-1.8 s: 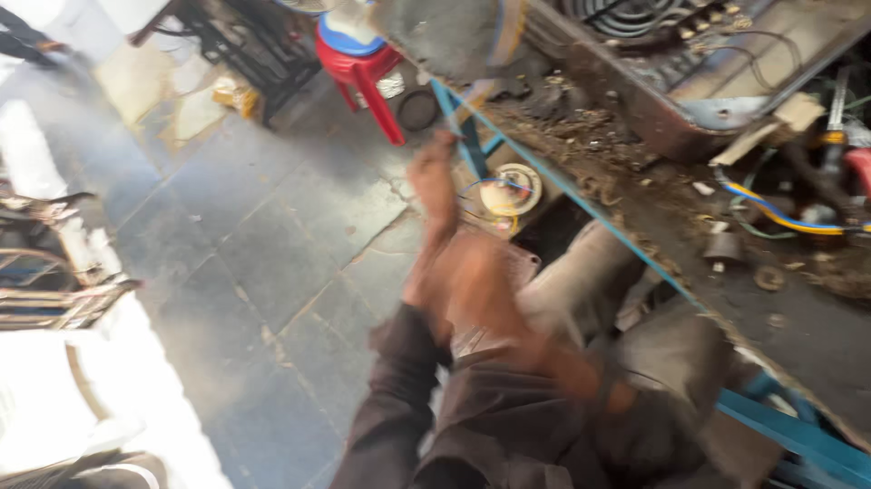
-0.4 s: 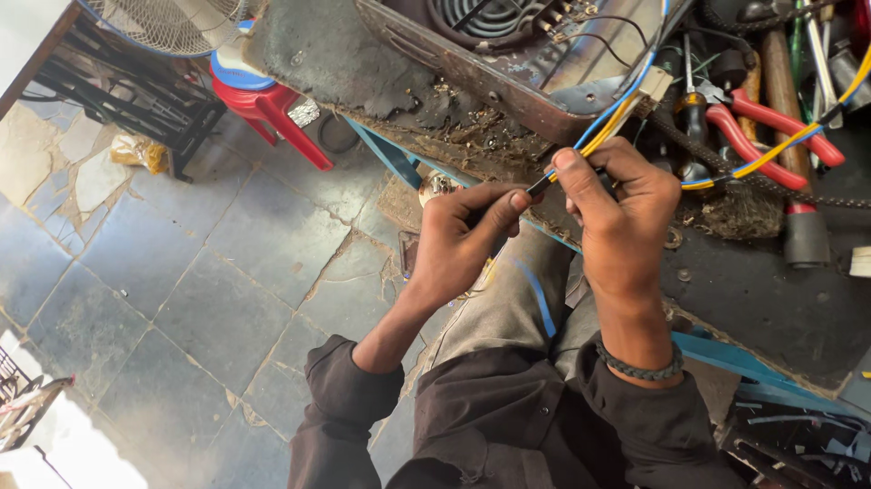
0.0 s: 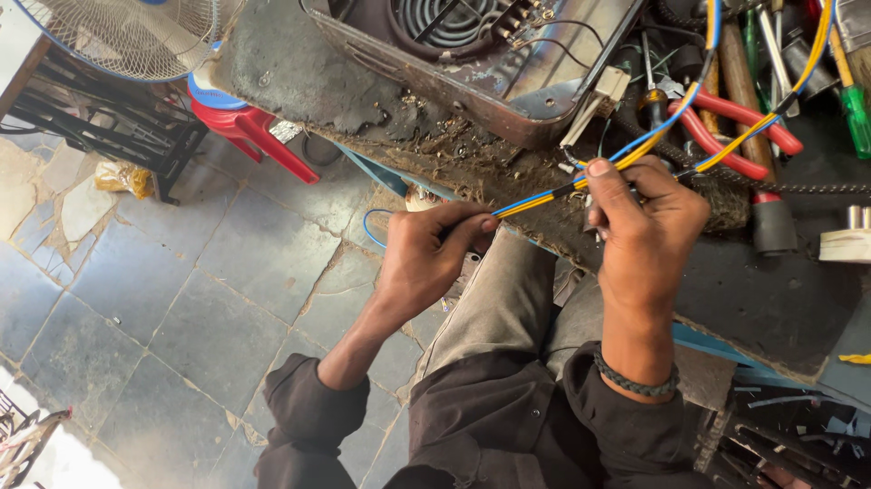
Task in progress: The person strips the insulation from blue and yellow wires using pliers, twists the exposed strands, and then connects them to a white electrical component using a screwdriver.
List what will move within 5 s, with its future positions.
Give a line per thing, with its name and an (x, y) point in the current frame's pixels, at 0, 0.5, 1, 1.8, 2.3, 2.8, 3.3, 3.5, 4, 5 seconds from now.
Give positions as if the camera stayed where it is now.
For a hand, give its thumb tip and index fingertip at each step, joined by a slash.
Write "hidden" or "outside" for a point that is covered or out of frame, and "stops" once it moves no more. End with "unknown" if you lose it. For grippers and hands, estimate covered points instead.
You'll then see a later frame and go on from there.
blue and yellow wire bundle: (633, 152) (683, 152) (645, 141) (613, 152) (595, 148) (589, 146) (588, 168) (590, 168) stops
black electrical tape roll: (593, 217) (643, 229) (687, 245) hidden hidden (636, 271) (494, 199) (497, 203) (492, 234) (507, 176)
left hand: (484, 221)/(492, 214) (486, 232)/(493, 233) (490, 220)/(494, 222) (490, 220)/(493, 219) (481, 211)/(485, 211) (479, 209)/(480, 196) (490, 214)/(486, 168) (487, 209)/(487, 184) (474, 202)/(478, 195) (496, 213)/(487, 230)
right hand: (595, 164)/(590, 196) (648, 165)/(643, 183) (705, 203)/(705, 206) (783, 422)/(760, 398) (769, 418)/(728, 378) (655, 306)/(634, 276) (503, 227)/(497, 216) (504, 230)/(498, 216) (500, 260)/(497, 248) (537, 209)/(529, 209)

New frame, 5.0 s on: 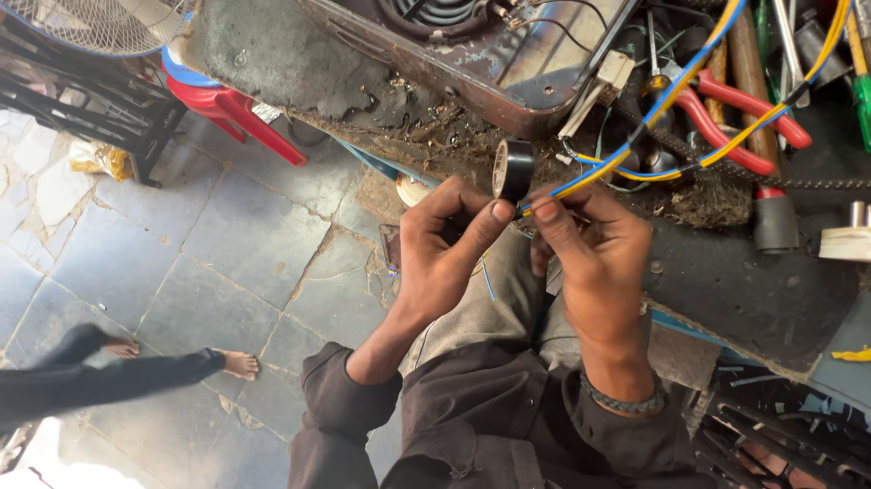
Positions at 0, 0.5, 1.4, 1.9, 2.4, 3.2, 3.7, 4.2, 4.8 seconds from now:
blue and yellow wire bundle: (612, 160) (590, 157) (576, 142) (577, 118) (611, 37) (591, 66) (488, 102) (400, 132) (542, 116)
black electrical tape roll: (513, 170) (507, 221) (519, 220) (536, 246) (551, 272) (416, 394) (462, 356) (527, 303) hidden
left hand: (500, 211)/(490, 227) (492, 206)/(471, 217) (500, 199)/(498, 195) (524, 170)/(533, 137) (557, 101)/(549, 91) (531, 119)/(527, 77) unknown
right hand: (545, 208)/(537, 206) (531, 212)/(524, 209) (484, 233)/(492, 171) (510, 185)/(507, 192) (496, 241)/(504, 240) (392, 420)/(406, 392) outside/(423, 465) (481, 305)/(486, 272) (508, 177)/(500, 186)

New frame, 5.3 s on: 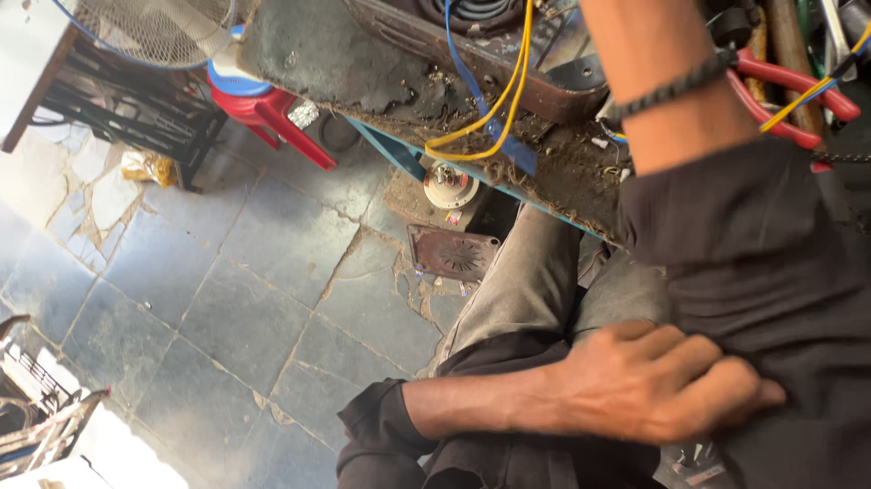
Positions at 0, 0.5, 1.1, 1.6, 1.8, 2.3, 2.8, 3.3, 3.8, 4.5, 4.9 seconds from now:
blue and yellow wire bundle: (570, 95) (563, 68) (587, 138) (613, 108) (579, 128) (648, 102) (614, 107) (566, 142) (558, 146) (583, 121) (567, 118)
left hand: (735, 413)/(690, 388) (555, 279)/(563, 272) (504, 254)/(512, 223) (448, 240)/(455, 206) (426, 238)/(423, 215) (399, 234)/(403, 203) (539, 208)/(543, 189) (505, 249)/(507, 233) (470, 235)/(474, 221) (492, 221)/(496, 206) (487, 212)/(489, 195)

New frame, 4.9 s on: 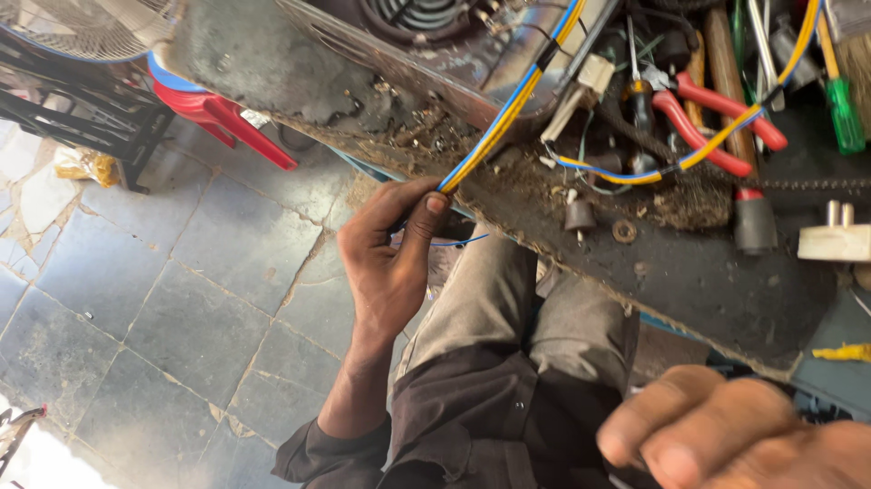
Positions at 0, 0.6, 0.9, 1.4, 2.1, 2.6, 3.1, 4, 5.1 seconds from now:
blue and yellow wire bundle: (517, 102) (512, 129) (523, 149) (516, 122) (514, 145) (510, 149) (516, 150) (576, 104) (529, 138)
black electrical tape roll: hidden (712, 361) (561, 118) (558, 114) (557, 117) (442, 197) (453, 228) (438, 185) (458, 237)
left hand: (439, 200)/(441, 183) (438, 209)/(435, 185) (451, 223)/(447, 196) (469, 210)/(463, 186) (427, 222)/(428, 205) (426, 219)/(412, 177) (424, 209)/(429, 197) (437, 210)/(409, 210) (446, 218)/(440, 207)
right hand: outside/(755, 445) (724, 346)/(723, 305) (539, 166)/(550, 136) (511, 158)/(537, 137) (531, 163)/(531, 138) (469, 221)/(450, 207) (474, 257)/(462, 231) (463, 222)/(463, 210) (460, 212)/(462, 200)

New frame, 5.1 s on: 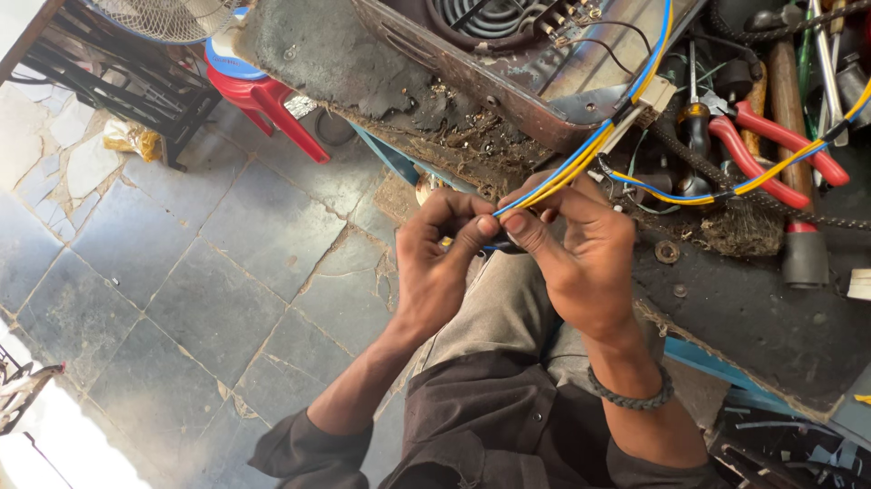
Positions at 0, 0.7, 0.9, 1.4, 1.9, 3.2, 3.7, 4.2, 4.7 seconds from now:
blue and yellow wire bundle: (585, 153) (577, 153) (572, 139) (589, 113) (610, 152) (587, 161) (578, 169) (583, 168) (576, 165)
black electrical tape roll: (504, 242) (514, 231) (518, 219) (539, 182) hidden hidden hidden hidden (613, 213)
left hand: (493, 222)/(487, 212) (491, 204)/(487, 202) (490, 187)/(488, 183) (511, 154)/(515, 141) (514, 205)/(516, 202) (504, 230)/(523, 239) (486, 234)/(503, 240) (483, 242)/(500, 238) (468, 230)/(480, 213)
right hand: (510, 217)/(513, 206) (475, 234)/(490, 189) (490, 213)/(497, 201) (505, 169)/(508, 172) (572, 182)/(557, 192) (544, 195)/(529, 203) (609, 134)/(594, 150) (642, 103)/(627, 132) (639, 107)/(619, 138)

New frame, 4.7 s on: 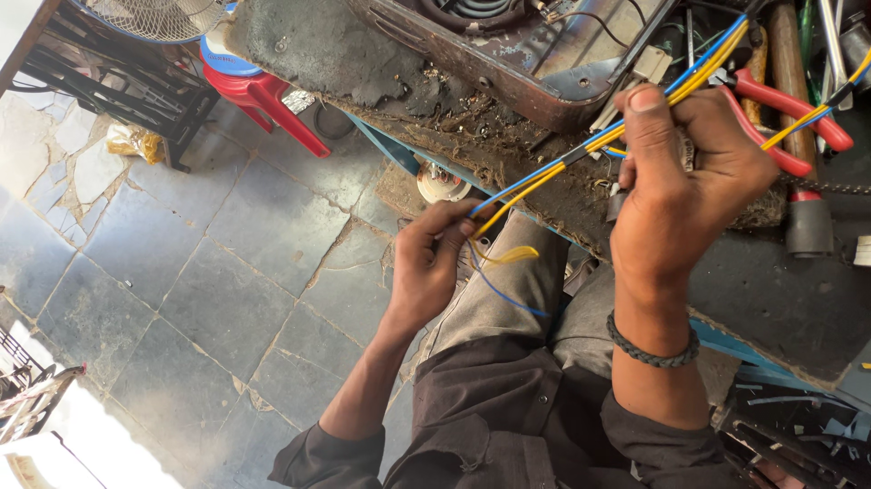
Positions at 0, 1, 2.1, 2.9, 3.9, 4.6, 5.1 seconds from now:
blue and yellow wire bundle: (578, 153) (593, 146) (600, 150) (565, 167) (594, 150) (623, 148) (608, 133)
left hand: (469, 223)/(481, 205) (444, 269)/(450, 263) (403, 273)/(410, 266) (502, 223)/(502, 174) (475, 241)/(489, 237) (509, 227)/(514, 213) (505, 207)/(506, 191)
right hand: (643, 91)/(622, 124) (681, 74)/(653, 118) (773, 75)/(743, 87) (610, 112)/(588, 130) (672, 75)/(643, 103) outside/(754, 445) outside

